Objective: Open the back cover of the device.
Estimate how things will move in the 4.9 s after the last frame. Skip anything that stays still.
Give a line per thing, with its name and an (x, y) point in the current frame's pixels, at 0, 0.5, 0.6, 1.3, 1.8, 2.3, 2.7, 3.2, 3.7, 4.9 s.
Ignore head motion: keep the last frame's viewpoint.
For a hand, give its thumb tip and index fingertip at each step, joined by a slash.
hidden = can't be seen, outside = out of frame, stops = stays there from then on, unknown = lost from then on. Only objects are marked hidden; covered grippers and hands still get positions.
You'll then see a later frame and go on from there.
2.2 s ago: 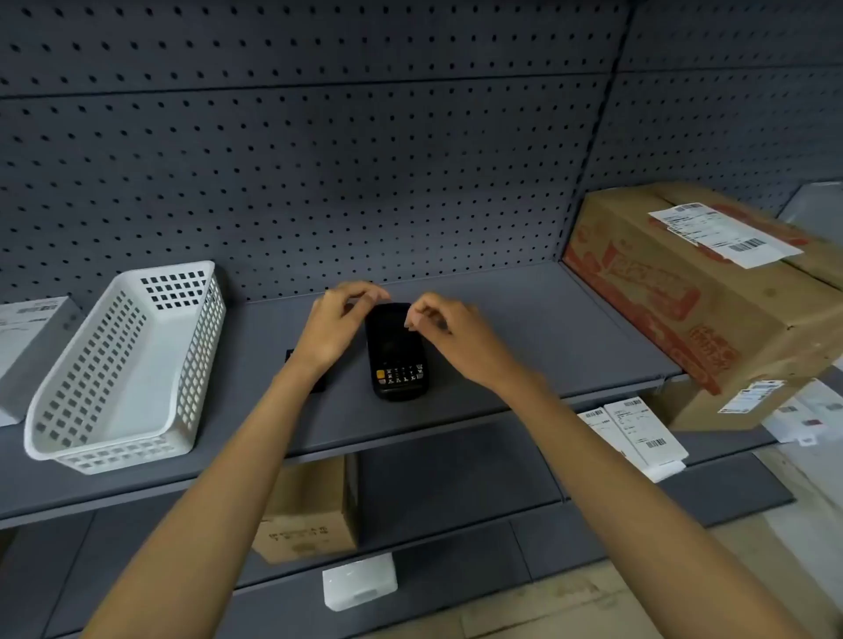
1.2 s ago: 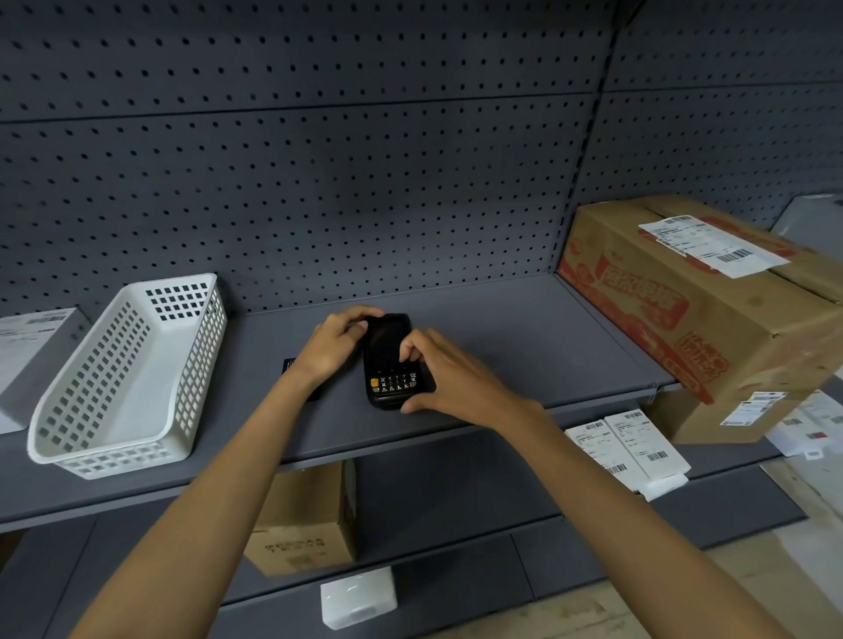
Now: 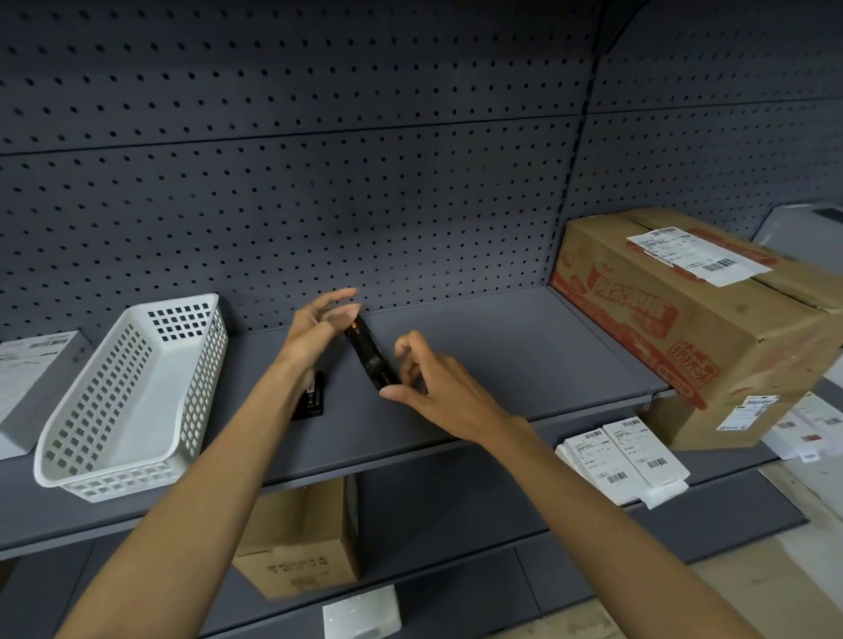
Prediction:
black handheld scanner with keypad: (371, 354) (374, 360) (377, 361) (388, 372) (393, 375) stops
left hand: (356, 314)/(359, 294) (372, 313)/(368, 295) (376, 314)/(373, 297) (398, 317)/(397, 303) (381, 316)/(400, 313) (382, 312)/(402, 315) (365, 349)/(373, 327) (380, 382)/(367, 336) (382, 378)/(360, 334) (379, 381)/(359, 334)
right hand: (382, 390)/(398, 360) (384, 398)/(406, 370) (388, 400)/(410, 372) (386, 410)/(408, 342) (398, 412)/(417, 338) (403, 413)/(414, 365) (398, 364)/(394, 348) (378, 359)/(374, 357) (362, 358)/(367, 346) (365, 359)/(367, 339)

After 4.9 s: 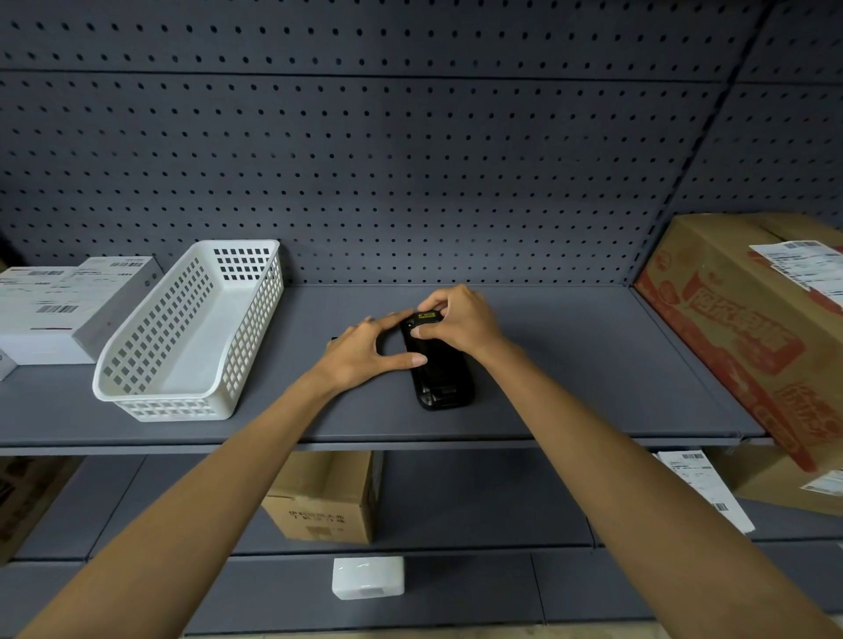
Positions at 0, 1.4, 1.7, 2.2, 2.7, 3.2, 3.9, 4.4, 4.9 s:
left hand: (423, 359)/(411, 306) (423, 359)/(409, 305) (423, 358)/(409, 305) (423, 358)/(410, 305) (423, 359)/(409, 307) (426, 359)/(409, 307) (425, 359)/(410, 307) (429, 359)/(411, 307) (423, 351)/(429, 326)
right hand: (413, 333)/(419, 312) (422, 330)/(425, 306) (440, 324)/(433, 310) (451, 332)/(438, 309) (449, 329)/(436, 307) (450, 328)/(436, 307) (449, 327)/(436, 306) (451, 330)/(438, 309) (458, 317)/(437, 325)

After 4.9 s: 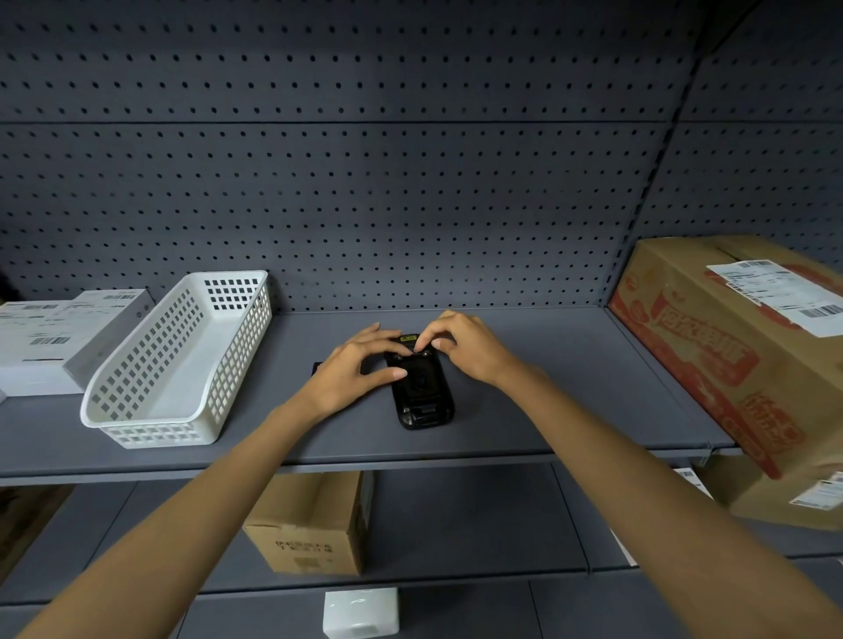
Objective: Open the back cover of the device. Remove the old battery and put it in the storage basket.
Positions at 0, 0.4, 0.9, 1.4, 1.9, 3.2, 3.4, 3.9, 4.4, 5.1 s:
black back cover: (421, 386) (422, 383) (422, 376) (442, 359) (501, 368) (509, 378) (509, 380) (491, 385) stops
left hand: (404, 372)/(410, 349) (398, 355)/(412, 350) (405, 355)/(412, 340) (429, 339)/(434, 321) (482, 351)/(486, 337) (479, 369)/(483, 346) (458, 361)/(464, 339) (420, 384)/(418, 349) (416, 402)/(415, 358) (413, 396)/(411, 355)
right hand: (438, 340)/(418, 348) (438, 341)/(418, 352) (421, 344)/(421, 336) (443, 328)/(442, 319) (498, 339)/(498, 335) (491, 372)/(490, 349) (469, 366)/(468, 337) (434, 398)/(428, 347) (429, 398)/(423, 354) (435, 391)/(428, 344)

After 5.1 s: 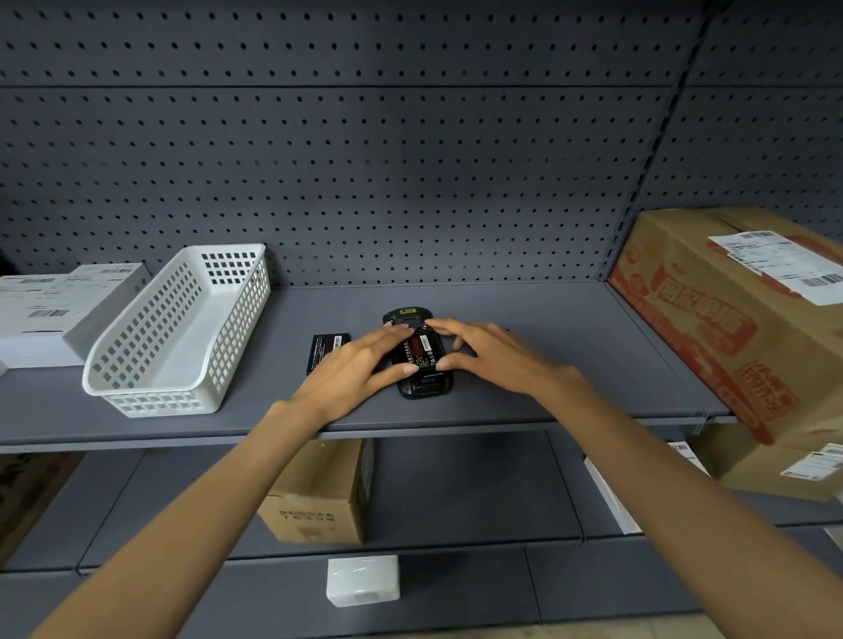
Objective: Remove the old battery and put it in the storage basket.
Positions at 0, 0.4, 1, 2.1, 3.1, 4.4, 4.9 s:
black battery with red label: (419, 350) (420, 343) (420, 332) (409, 324) (282, 261) (157, 325) (173, 350)
left hand: (413, 366)/(411, 327) (412, 354)/(409, 316) (407, 333)/(403, 306) (406, 344)/(397, 304) (284, 281)/(274, 239) (167, 347)/(165, 296) (179, 367)/(177, 346)
right hand: (434, 362)/(428, 316) (435, 347)/(431, 316) (440, 330)/(436, 330) (431, 325)/(426, 303) (315, 286)/(311, 239) (182, 342)/(202, 299) (191, 363)/(221, 333)

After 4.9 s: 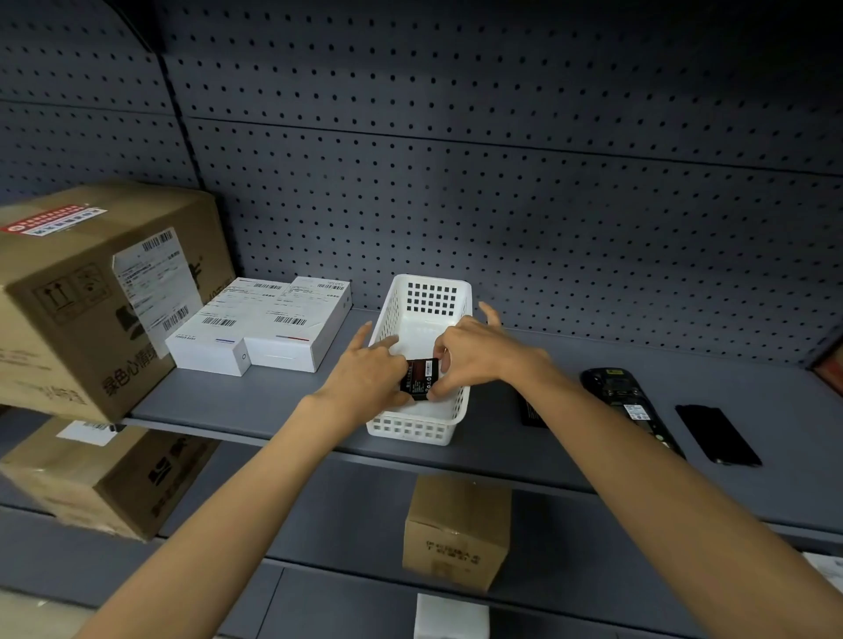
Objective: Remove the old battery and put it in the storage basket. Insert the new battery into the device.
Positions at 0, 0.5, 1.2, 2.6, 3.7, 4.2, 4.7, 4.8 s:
black battery with dark red label: (529, 411) (529, 411) (529, 411) (529, 411) (545, 402) (597, 359) (670, 338) (679, 340)
left hand: (409, 392)/(399, 370) (413, 401)/(402, 366) (406, 395)/(402, 372) (557, 370)/(549, 336) (534, 418)/(537, 379) (585, 372)/(598, 351) (685, 342)/(661, 322) (698, 339)/(667, 323)
right hand: (425, 392)/(441, 365) (427, 402)/(450, 375) (421, 374)/(430, 357) (571, 348)/(553, 345) (557, 419)/(542, 377) (613, 368)/(593, 345) (686, 340)/(657, 324) (693, 343)/(662, 326)

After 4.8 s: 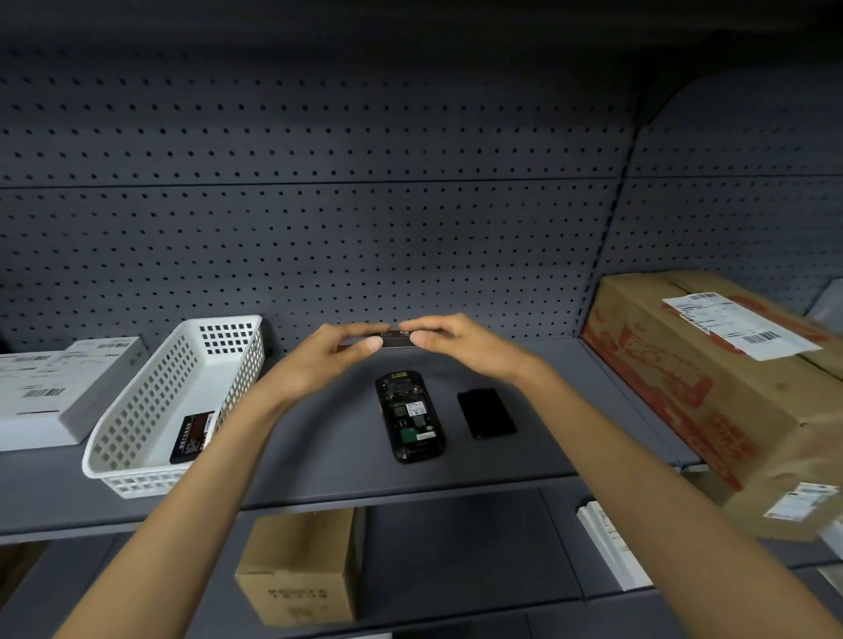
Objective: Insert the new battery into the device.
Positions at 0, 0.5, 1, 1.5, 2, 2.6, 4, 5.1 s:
black battery with dark red label: (395, 339) (407, 349) (413, 357) (424, 363) (412, 357) (404, 344) (414, 413) (415, 415)
left hand: (387, 336)/(396, 325) (395, 349)/(398, 324) (400, 362)/(387, 353) (409, 378)/(396, 374) (398, 369)/(372, 379) (386, 338)/(357, 339) (414, 427)/(398, 390) (409, 432)/(396, 394)
right hand: (411, 338)/(400, 327) (417, 381)/(406, 320) (422, 380)/(416, 345) (423, 373)/(431, 362) (417, 371)/(422, 356) (413, 344)/(415, 304) (426, 416)/(415, 396) (420, 422)/(412, 392)

